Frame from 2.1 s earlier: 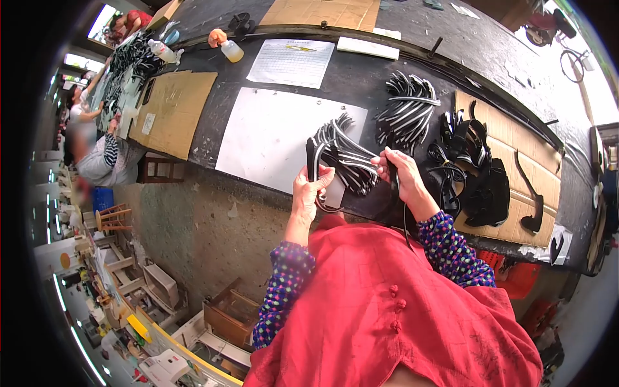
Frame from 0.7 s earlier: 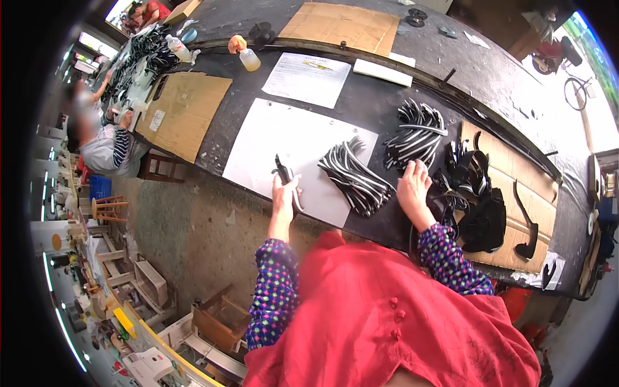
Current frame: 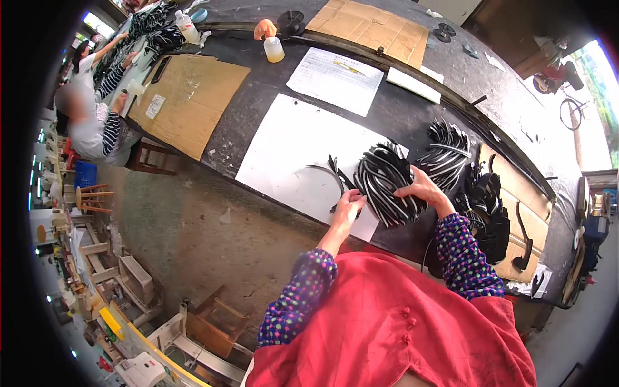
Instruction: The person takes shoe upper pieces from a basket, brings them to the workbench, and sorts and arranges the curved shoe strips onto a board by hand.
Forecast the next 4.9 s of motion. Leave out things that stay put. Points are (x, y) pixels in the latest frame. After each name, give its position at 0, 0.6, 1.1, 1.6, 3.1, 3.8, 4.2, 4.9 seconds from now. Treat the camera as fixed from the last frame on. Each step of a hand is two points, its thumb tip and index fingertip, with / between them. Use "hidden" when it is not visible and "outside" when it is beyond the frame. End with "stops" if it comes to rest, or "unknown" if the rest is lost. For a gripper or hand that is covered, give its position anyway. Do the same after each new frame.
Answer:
bundle of black and white shoe strips: (389, 184) (386, 187) (401, 179) (387, 178) (289, 79) (304, 80) stops
bundle of black and white shoe strips: (445, 155) (445, 155) (445, 155) (445, 155) (445, 155) (445, 155) (443, 155) (422, 116)
left hand: (364, 198)/(359, 191) (377, 201)/(377, 198) (404, 196)/(388, 180) (386, 187)/(376, 179) (266, 75)/(283, 69) (308, 74)/(312, 80) (442, 143)/(429, 136) (422, 133)/(427, 121)
right hand: (397, 194)/(398, 173) (395, 188)/(392, 179) (416, 195)/(403, 172) (393, 184)/(389, 176) (288, 94)/(295, 73) (464, 162)/(468, 167) (461, 149)/(455, 159) (433, 125)/(434, 116)

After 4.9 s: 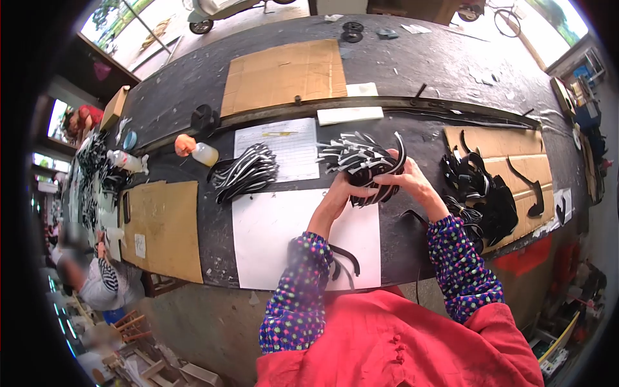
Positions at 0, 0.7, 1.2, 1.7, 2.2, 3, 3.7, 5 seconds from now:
bundle of black and white shoe strips: (366, 164) (221, 231) stops
curved black shoe strip: hidden hidden hidden hidden (253, 230) (267, 234) (271, 242) (274, 243)
curved black shoe strip: (345, 254) (345, 254) (345, 254) (345, 254) (330, 245) (301, 241) (298, 255) (295, 283)
curved black shoe strip: (338, 264) (338, 264) (338, 264) (338, 264) (326, 247) (297, 244) (294, 259) (287, 287)
curved black shoe strip: (347, 255) (347, 255) (347, 255) (347, 255) (332, 245) (303, 240) (300, 253) (295, 280)
left hand: (372, 190)/(373, 168) (218, 265)/(221, 247) (233, 250)/(239, 244) (220, 244)/(213, 237) (240, 243)/(235, 238) (266, 245)/(261, 245) (261, 257)/(269, 255) (266, 276)/(266, 275)
right hand: (378, 178)/(377, 160) (205, 265)/(196, 257) (216, 247)/(193, 241) (255, 252)/(253, 244) (321, 252)/(324, 241) (290, 238)/(293, 238) (286, 264)/(289, 267) (272, 278)/(273, 282)

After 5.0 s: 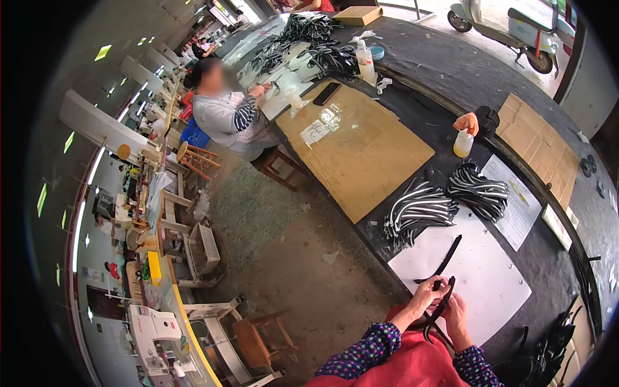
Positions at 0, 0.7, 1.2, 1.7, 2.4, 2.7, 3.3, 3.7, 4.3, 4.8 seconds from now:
curved black shoe strip: (440, 306) (431, 294) (436, 296) (439, 291) (441, 282) (443, 281) (459, 275) (468, 278) (480, 260) (480, 260)
curved black shoe strip: (438, 306) (420, 289) (425, 292) (428, 287) (430, 278) (433, 277) (453, 273) (455, 270) (469, 266) (469, 265)
curved black shoe strip: (443, 305) (477, 297) (454, 297) (450, 305) (453, 291) (454, 291) (463, 288) (469, 289) (476, 284) (476, 283)
left hand: (447, 287)/(446, 286) (434, 277)/(434, 277) (437, 282)/(437, 282) (439, 278)/(438, 278) (444, 268)/(442, 268) (447, 266)/(445, 266) (459, 268)/(461, 256) (460, 266)/(462, 258) (471, 261)/(472, 244) (471, 259)/(472, 245)
right hand: (453, 294)/(442, 295) (487, 282)/(481, 283) (458, 290)/(459, 281) (458, 287)/(453, 280) (457, 274)/(455, 272) (454, 278)/(452, 278) (463, 275)/(463, 275) (471, 276)/(470, 276) (478, 268)/(477, 269) (477, 269)/(477, 270)

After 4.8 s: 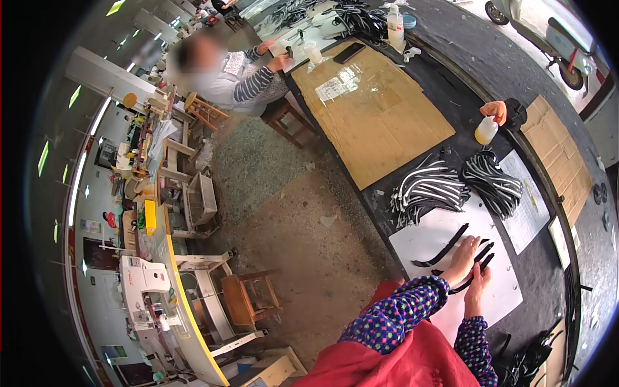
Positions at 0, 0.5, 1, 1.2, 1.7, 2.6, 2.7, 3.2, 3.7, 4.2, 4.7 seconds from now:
curved black shoe strip: (481, 254) (470, 265) stops
curved black shoe strip: (473, 277) (466, 293) (454, 281) (451, 286) (450, 285) (434, 243) (436, 241) (438, 239) (437, 240) (442, 237) (442, 237)
left hand: (473, 251)/(478, 237) (456, 279)/(458, 275) (449, 292)/(452, 278) (447, 294)/(449, 284) (445, 291)/(448, 287) (432, 245)/(431, 240) (435, 241)/(434, 236) (436, 237)/(435, 233) (437, 235)/(434, 233) (436, 236)/(435, 235) (443, 237)/(440, 236)
right hand: (477, 263)/(477, 264) (475, 274)/(471, 277) (462, 274)/(459, 275) (466, 276)/(460, 278) (465, 271)/(458, 271) (470, 307)/(484, 304) stops

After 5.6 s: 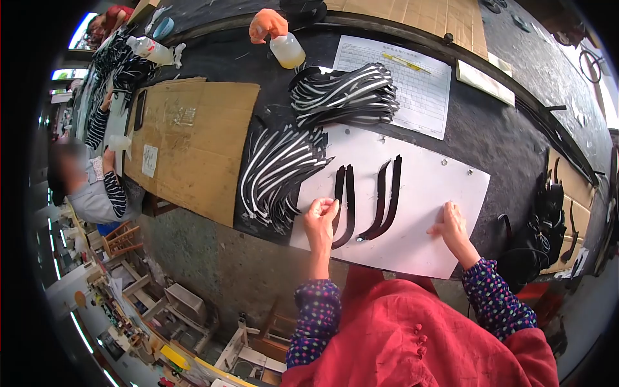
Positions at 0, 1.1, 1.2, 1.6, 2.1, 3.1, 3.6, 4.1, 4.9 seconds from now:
left hand: (336, 202)/(332, 203) (336, 201)/(332, 203) (336, 201)/(333, 203) (338, 202)/(330, 203) (335, 221)/(327, 216) unknown
right hand: (432, 230)/(445, 212) (379, 198)/(384, 172) (379, 197)/(385, 171) (380, 197)/(385, 171) (402, 210)/(404, 203) (477, 259)/(475, 251) (454, 268)/(452, 258) unknown

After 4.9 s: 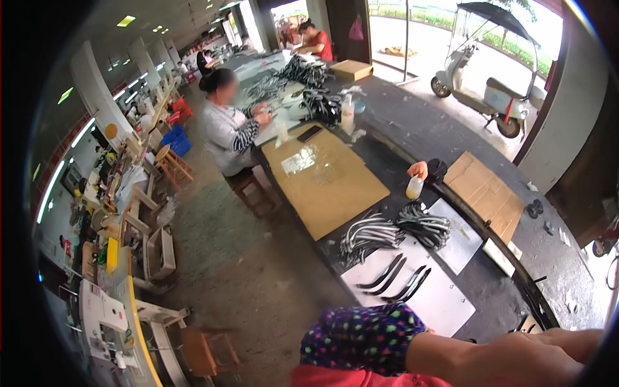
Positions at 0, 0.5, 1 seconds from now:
right hand: (418, 332)/(417, 328) (410, 332)/(412, 329) (405, 324)/(407, 323)

